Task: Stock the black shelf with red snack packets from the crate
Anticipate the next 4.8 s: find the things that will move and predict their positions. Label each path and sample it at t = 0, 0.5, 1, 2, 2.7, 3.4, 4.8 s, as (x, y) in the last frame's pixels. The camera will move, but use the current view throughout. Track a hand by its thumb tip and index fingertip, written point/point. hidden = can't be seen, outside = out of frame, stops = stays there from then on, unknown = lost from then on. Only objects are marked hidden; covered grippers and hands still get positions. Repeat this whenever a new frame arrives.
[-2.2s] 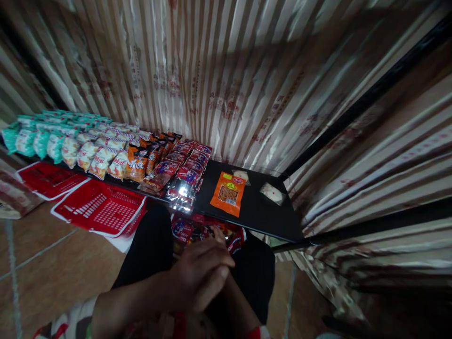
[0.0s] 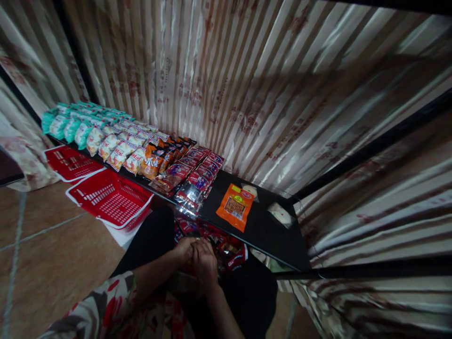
red and silver snack packet: hidden (191, 240) (198, 257) (211, 234) (206, 228) (209, 221) (208, 172)
left hand: (199, 240)/(196, 242) (195, 252)/(194, 249) (200, 267)/(201, 263) (206, 242)/(204, 241) (200, 233)/(199, 232) (196, 213)/(200, 222) (198, 194)/(206, 186)
right hand: (198, 248)/(192, 244) (206, 249)/(205, 243) (207, 256)/(206, 257) (220, 236)/(221, 237) (214, 230)/(214, 227) (217, 223)/(218, 223) (211, 176)/(213, 178)

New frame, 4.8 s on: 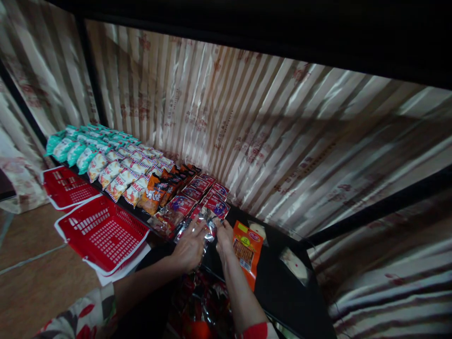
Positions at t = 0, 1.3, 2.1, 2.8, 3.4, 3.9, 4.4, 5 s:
red and silver snack packet: (213, 214) (218, 212) (211, 205) stops
left hand: (201, 242)/(210, 232) (198, 243)/(204, 230) (201, 235)/(207, 222) stops
right hand: (216, 218)/(217, 219) (224, 211)/(225, 214) (213, 209)/(215, 209) (214, 211)/(220, 209) (214, 212)/(216, 206) (206, 208)/(210, 204) stops

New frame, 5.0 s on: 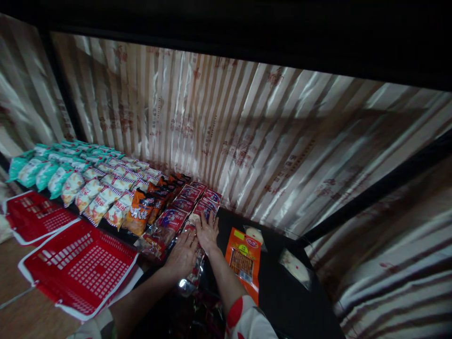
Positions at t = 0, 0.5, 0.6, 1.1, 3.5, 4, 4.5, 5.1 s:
red and silver snack packet: hidden hidden hidden hidden (214, 336) outside outside outside
left hand: (196, 253)/(198, 238) (198, 255)/(201, 239) (202, 258)/(206, 250) outside outside outside outside outside
right hand: (197, 219)/(202, 212) (215, 235)/(215, 227) (221, 244)/(220, 234) (228, 324)/(220, 317) (230, 331)/(223, 325) outside outside/(263, 312) (248, 319)/(239, 313)

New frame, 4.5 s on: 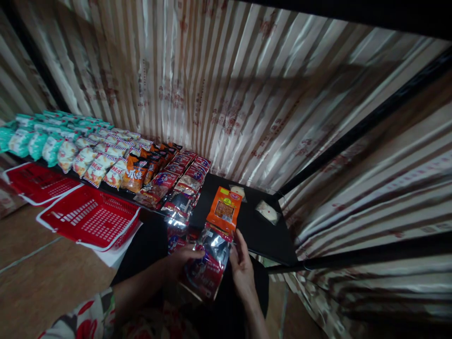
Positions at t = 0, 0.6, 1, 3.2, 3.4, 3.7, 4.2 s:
red and silver snack packet: (209, 263) (200, 261) (190, 263) (201, 215) (204, 218) stops
left hand: (205, 253)/(208, 253) (197, 256)/(201, 253) (187, 253)/(188, 253) unknown
right hand: (231, 249)/(236, 231) (224, 234)/(219, 234) (209, 236)/(205, 244) (210, 233)/(208, 231) (215, 230)/(214, 226) (214, 222)/(214, 220) (212, 220)/(216, 220)

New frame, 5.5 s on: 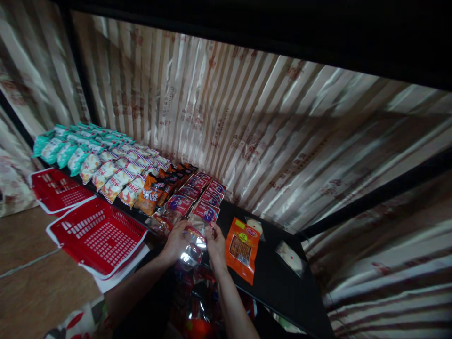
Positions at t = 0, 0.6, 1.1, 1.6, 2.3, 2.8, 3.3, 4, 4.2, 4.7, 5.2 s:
left hand: (187, 233)/(192, 225) (193, 230)/(199, 225) (209, 220)/(212, 215) (208, 219)/(212, 213) (209, 223)/(211, 212) stops
right hand: (208, 228)/(210, 222) (206, 226)/(208, 221) (205, 228)/(207, 221) (205, 230)/(207, 222) (209, 217)/(208, 211) (203, 213)/(202, 207) (202, 213)/(201, 207) (201, 213)/(200, 207) (201, 213)/(200, 207) (201, 212)/(199, 207) (215, 248)/(211, 238)

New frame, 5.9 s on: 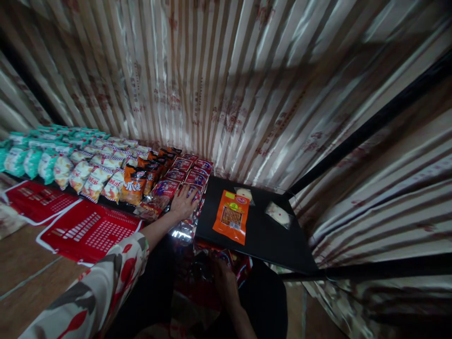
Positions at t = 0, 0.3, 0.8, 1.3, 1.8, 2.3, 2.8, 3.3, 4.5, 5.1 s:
red and silver snack packet: hidden hidden hidden hidden hidden (214, 266) (215, 271) (225, 275) (220, 263) (219, 254)
left hand: (197, 201)/(197, 189) (198, 200)/(197, 189) (202, 207)/(202, 196) (213, 281)/(216, 260) (207, 279)/(209, 257) (208, 279)/(211, 257) (211, 275)/(217, 255) (219, 282)/(221, 273) (214, 266)/(209, 266) (208, 256)/(203, 260)
right hand: (216, 265)/(209, 260) (217, 266)/(211, 262) (218, 265)/(213, 261) (220, 264)/(219, 255) (222, 262)/(220, 252) (222, 260)/(222, 249) (218, 270)/(214, 264) (228, 263)/(222, 261) (231, 252)/(236, 243) (216, 262)/(215, 257)

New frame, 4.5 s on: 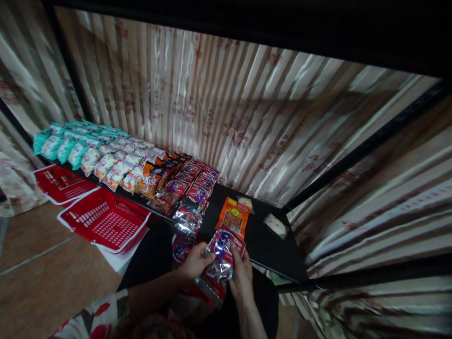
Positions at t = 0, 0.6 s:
left hand: (218, 254)/(212, 256) (212, 247)/(207, 250)
right hand: (233, 244)/(237, 241) (219, 251)/(217, 249)

